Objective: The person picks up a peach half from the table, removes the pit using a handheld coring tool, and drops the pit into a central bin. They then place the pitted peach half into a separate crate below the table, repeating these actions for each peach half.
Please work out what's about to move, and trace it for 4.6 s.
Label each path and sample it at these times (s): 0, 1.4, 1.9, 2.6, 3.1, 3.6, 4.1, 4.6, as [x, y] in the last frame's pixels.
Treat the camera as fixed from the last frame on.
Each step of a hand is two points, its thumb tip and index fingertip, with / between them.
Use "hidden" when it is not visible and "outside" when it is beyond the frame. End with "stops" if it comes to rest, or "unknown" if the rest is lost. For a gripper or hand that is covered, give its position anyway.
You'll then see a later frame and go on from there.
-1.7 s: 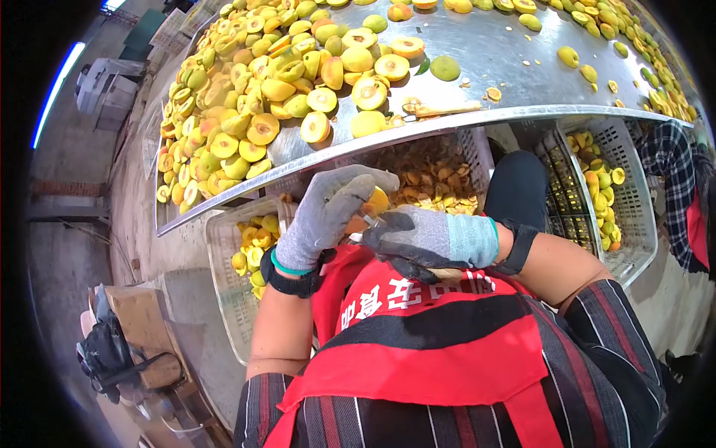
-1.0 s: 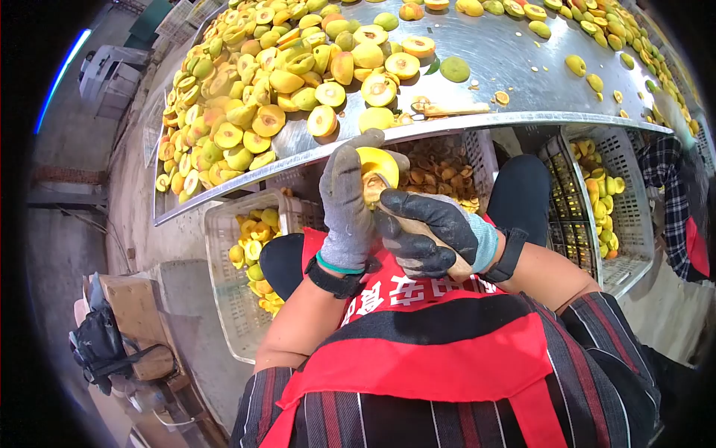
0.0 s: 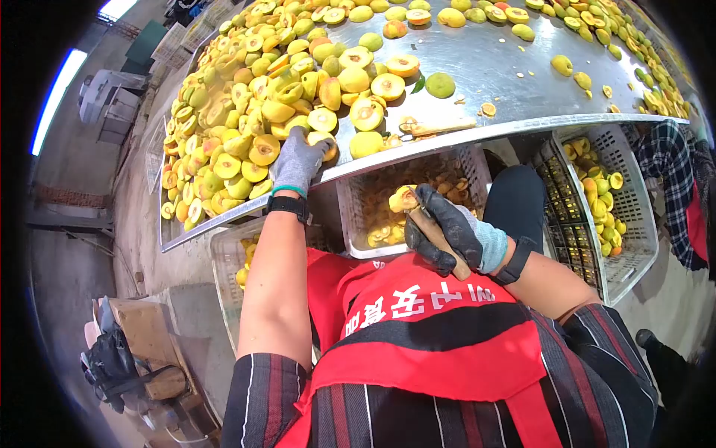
wooden-handled loop coring tool: [433, 232] [379, 219] [373, 227] [377, 240] [380, 234] [407, 259] [385, 223] [407, 226]
orange-yellow peach half: [322, 146] [349, 213] [353, 213] [368, 216] [366, 203] [368, 209] [372, 188] [382, 176]
left hand: [327, 142]/[304, 137] [334, 215]/[349, 175] [332, 197]/[353, 176] [353, 199]/[371, 184] [348, 188]/[364, 182] [334, 182]/[380, 183] [330, 169]/[371, 155] [340, 168]/[386, 160]
right hand: [427, 187]/[407, 230] [381, 238]/[384, 236] [363, 250]/[373, 244] [375, 261]/[376, 251] [368, 253]/[379, 257] [374, 233]/[385, 261] [368, 239]/[378, 244] [409, 246]/[416, 220]

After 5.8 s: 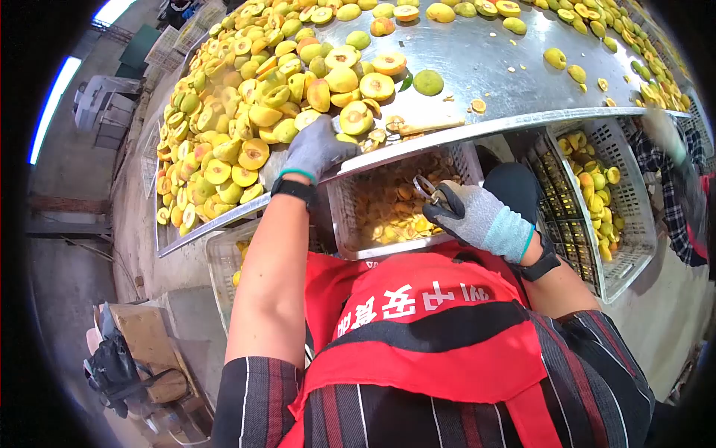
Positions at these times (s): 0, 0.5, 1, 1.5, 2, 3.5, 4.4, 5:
wooden-handled loop coring tool: [434, 197] [368, 187] [357, 205] [360, 212] [370, 240] [424, 230] [369, 201] [353, 228]
yellow peach half: [346, 141] [313, 177] [333, 196] [345, 192] [357, 208] hidden hidden hidden
small yellow-green peach half: [308, 120] [308, 120] [308, 120] [308, 120] [308, 120] [317, 134] [332, 205] [333, 215]
left hand: [354, 148]/[330, 134] [272, 167]/[324, 146] [291, 181]/[333, 159] [319, 176]/[336, 150] [339, 181]/[365, 183] [320, 150]/[310, 135] [299, 192]/[337, 174] [313, 204]/[339, 180]
right hand: [429, 213]/[443, 204] [365, 215]/[365, 200] [352, 229]/[356, 213] [348, 233]/[361, 240] [356, 266]/[371, 270] [408, 199]/[399, 223] [357, 233]/[366, 214] [345, 250]/[356, 249]

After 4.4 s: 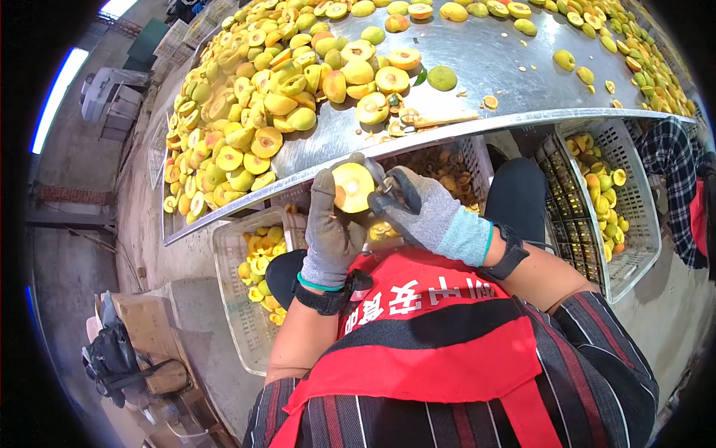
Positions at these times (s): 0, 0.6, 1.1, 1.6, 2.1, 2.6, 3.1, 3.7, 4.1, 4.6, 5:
wooden-handled loop coring tool: [387, 185] [371, 212] [371, 223] [409, 250] [445, 215] [417, 182] [416, 187] [384, 180] [382, 196] [373, 217] [421, 234]
small yellow-green peach half: [351, 187] [355, 194] [362, 204] [358, 182] [275, 206] hidden hidden hidden hidden hidden hidden
yellow peach half: [301, 119] [301, 119] [301, 119] [301, 119] [301, 119] [301, 119] [317, 134] [349, 177] [354, 188] [361, 194] [374, 179]
peach pit with flesh: hidden hidden hidden [358, 206] [421, 168] hidden hidden hidden hidden hidden hidden
left hand: [318, 174]/[356, 158] [336, 182]/[359, 162] [353, 174]/[383, 182] [329, 168]/[365, 155] [281, 196]/[268, 179] [309, 134]/[302, 109] [317, 124]/[324, 130] [317, 162]/[358, 139] [338, 166]/[366, 151] [358, 168]/[384, 173] [342, 155]/[389, 155]
right hand: [375, 215]/[383, 198] [363, 233]/[372, 233] [359, 245]/[369, 237] [378, 225]/[377, 246] [416, 193]/[417, 209] [414, 196]/[427, 189] [408, 202]/[417, 205] [377, 212]/[384, 194] [370, 221]/[370, 207] [365, 238]/[375, 232] [393, 208]/[384, 231]

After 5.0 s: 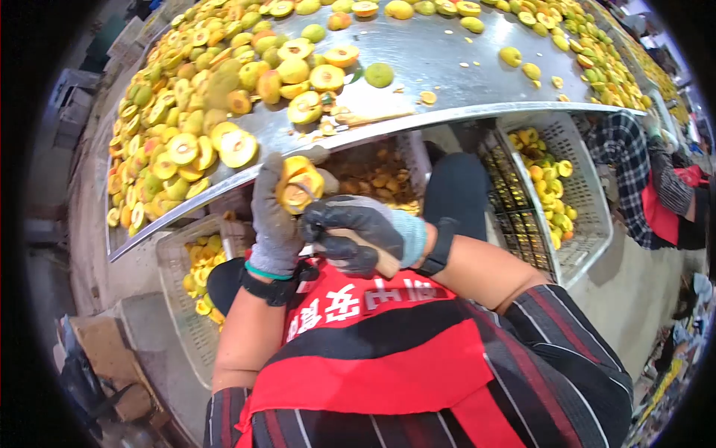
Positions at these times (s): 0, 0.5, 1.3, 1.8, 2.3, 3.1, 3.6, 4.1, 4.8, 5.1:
wooden-handled loop coring tool: [349, 236] [361, 197] [356, 214] [325, 176] [324, 195] [314, 224] [343, 246] [380, 199] [367, 209] [360, 215]
yellow peach half: [299, 181] [256, 201] hidden hidden hidden hidden hidden hidden hidden hidden
large yellow peach half: [237, 148] [237, 148] [267, 136] [285, 167] [282, 178] [289, 191] [303, 176] [199, 231] hidden hidden
round yellow peach half: [223, 134] [223, 134] [223, 134] [223, 134] [223, 134] [223, 134] [223, 134] [223, 134] [241, 137] [250, 148]
left hand: [267, 157]/[315, 155] [224, 188]/[257, 175] [270, 142]/[255, 122] [287, 175]/[277, 136] [279, 184]/[272, 141] [288, 178]/[299, 160] [274, 160]/[299, 139] [177, 216]/[186, 196] [241, 136]/[238, 133] [254, 148]/[251, 141]
right hand: [318, 211]/[309, 235] [351, 164]/[339, 184] [341, 184]/[331, 205] [309, 191]/[320, 191] [304, 208]/[316, 217] [299, 246]/[310, 254] [307, 227]/[309, 251] [374, 168]/[362, 187] [354, 182]/[343, 202] [348, 188]/[336, 208]

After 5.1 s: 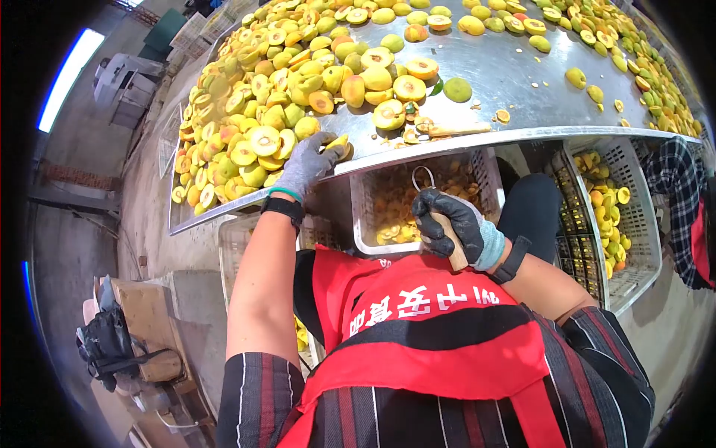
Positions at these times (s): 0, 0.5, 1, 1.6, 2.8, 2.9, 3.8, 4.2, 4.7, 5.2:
wooden-handled loop coring tool: [441, 221] [446, 204] [416, 186] [392, 218] [403, 224] [403, 225] [419, 248] [415, 247] [421, 233] [419, 230]
round yellow peach half: [337, 147] [403, 182] [374, 194] [375, 201] [387, 207] [382, 196] [390, 190] [388, 194] [340, 187] hidden
peach pit with flesh: hidden hidden hidden hidden hidden hidden hidden [385, 204] [397, 194] [399, 200]
left hand: [339, 147]/[335, 140] [395, 188]/[396, 154] [322, 179]/[378, 167] [348, 181]/[373, 168] [379, 187]/[397, 182] [385, 183]/[397, 173] [364, 168]/[395, 159] [360, 170]/[398, 164] [298, 175]/[348, 157] [243, 188]/[231, 178]
right hand: [432, 194]/[419, 212] [424, 173]/[412, 184] [390, 199]/[404, 180] [390, 237]/[392, 224] [388, 239]/[393, 222] [384, 236]/[391, 237] [388, 221]/[389, 244] [389, 220]/[390, 246] [400, 208]/[394, 228] [403, 197]/[397, 216]

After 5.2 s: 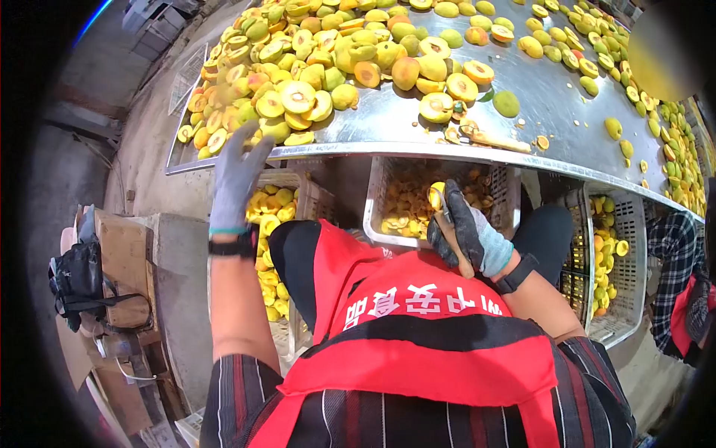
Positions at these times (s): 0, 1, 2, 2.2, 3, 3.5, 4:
wooden-handled loop coring tool: [449, 232] [439, 228] [414, 223] [413, 222] [424, 223] [419, 220] [414, 219]
pale yellow peach half: [298, 96] [402, 186] [403, 202] [405, 196] [411, 192] [414, 200] [410, 193]
left hand: [268, 140]/[255, 126] [392, 182]/[409, 166] [399, 186]/[414, 182] [408, 187]/[421, 184] [411, 177]/[423, 175] [418, 197]/[421, 183] [407, 182]/[421, 180]
right hand: [444, 195]/[428, 212] [434, 189]/[420, 203] [408, 242]/[415, 225] [414, 242]/[421, 228] [404, 243]/[413, 242] [417, 231]/[429, 230] [408, 235]/[419, 225]

